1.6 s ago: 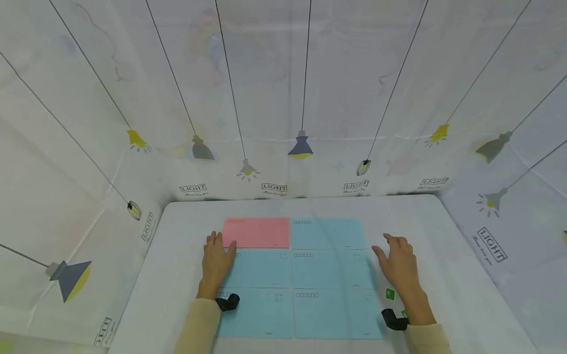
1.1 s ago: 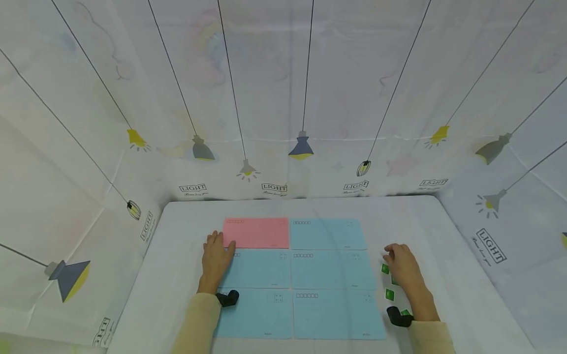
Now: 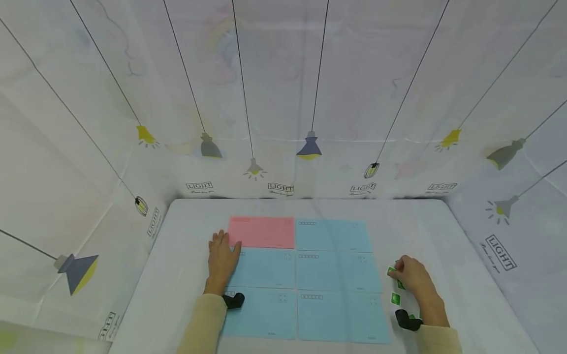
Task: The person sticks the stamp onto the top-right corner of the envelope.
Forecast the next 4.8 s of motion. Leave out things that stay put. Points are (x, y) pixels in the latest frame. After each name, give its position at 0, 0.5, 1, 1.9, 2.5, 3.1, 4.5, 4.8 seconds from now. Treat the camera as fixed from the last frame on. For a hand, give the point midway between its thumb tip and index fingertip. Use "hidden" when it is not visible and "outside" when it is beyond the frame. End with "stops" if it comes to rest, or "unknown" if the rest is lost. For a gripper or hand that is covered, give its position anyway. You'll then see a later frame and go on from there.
green postage stamp: (392, 272) (391, 272) (389, 263) (317, 225) (288, 220) (281, 222) stops
right hand: (398, 270) (400, 270) (395, 260) (325, 222) (297, 216) (289, 218) stops

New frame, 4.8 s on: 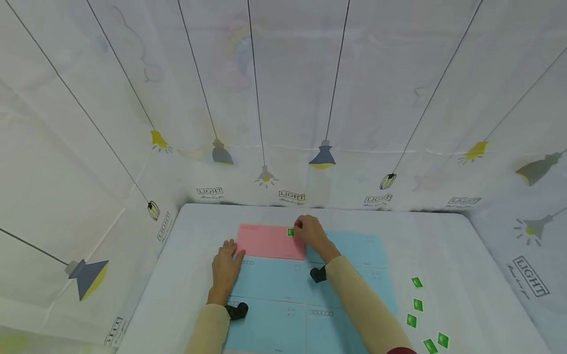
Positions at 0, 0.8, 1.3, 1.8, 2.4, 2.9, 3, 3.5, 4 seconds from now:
left hand: (248, 245) (248, 244) (248, 245) (248, 245) (248, 245) (248, 245) (247, 245) (244, 253) (238, 272)
right hand: (301, 227) (318, 232) (345, 245) (388, 260) (424, 290) (427, 312) (427, 314) (425, 318) (420, 317)

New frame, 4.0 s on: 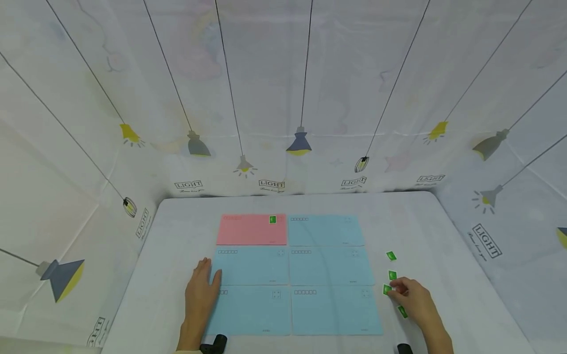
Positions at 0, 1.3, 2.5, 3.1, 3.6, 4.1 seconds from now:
green postage stamp: (387, 290) (387, 290) (352, 265) (315, 253) (289, 252) (275, 252)
left hand: (223, 263) (223, 278) stops
right hand: (394, 287) (395, 287) (360, 260) (323, 249) (297, 247) (284, 247)

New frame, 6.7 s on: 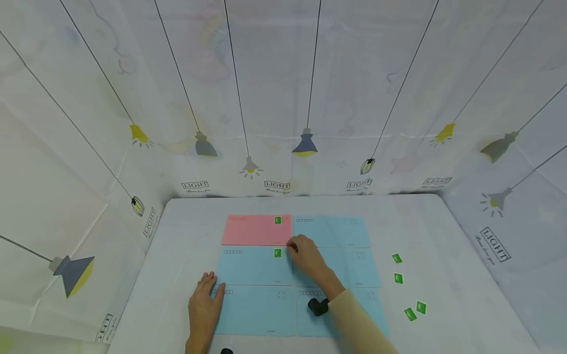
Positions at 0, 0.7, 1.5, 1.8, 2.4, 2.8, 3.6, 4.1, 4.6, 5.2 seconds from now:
green postage stamp: (397, 259) (397, 259) (397, 259) (397, 259) (394, 260) (394, 260) (396, 259) (393, 254) (365, 254) (318, 266)
left hand: (227, 278) (224, 292) (228, 314) stops
right hand: (294, 246) (334, 237) (390, 242) (398, 248) (398, 250) (399, 256) (404, 256) (402, 250) (375, 249) (328, 262)

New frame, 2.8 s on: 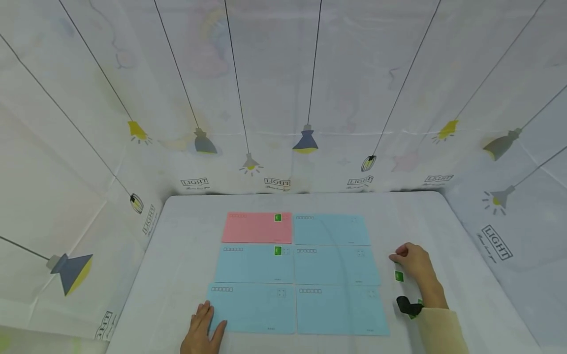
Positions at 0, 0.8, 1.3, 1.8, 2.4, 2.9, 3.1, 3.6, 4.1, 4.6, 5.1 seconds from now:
green postage stamp: (395, 259) (397, 257) (394, 252) (366, 252) (319, 264) (292, 276) (282, 283) (273, 291) stops
right hand: (400, 254) (405, 254) (403, 248) (375, 247) (329, 260) (302, 270) (292, 276) (283, 284) (281, 286) stops

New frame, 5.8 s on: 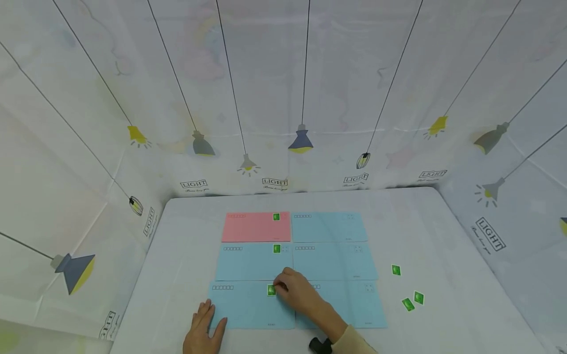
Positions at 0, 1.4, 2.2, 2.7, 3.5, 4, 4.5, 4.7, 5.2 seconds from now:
green postage stamp: (396, 269) (396, 269) (396, 269) (397, 269) (397, 269) (396, 268) (395, 261) (391, 252) (370, 230)
left hand: (228, 310) (226, 308) (226, 281) (272, 241) (306, 232) stops
right hand: (282, 283) (372, 257) (403, 263) (402, 264) (403, 268) (403, 267) (402, 257) (397, 250) (379, 227)

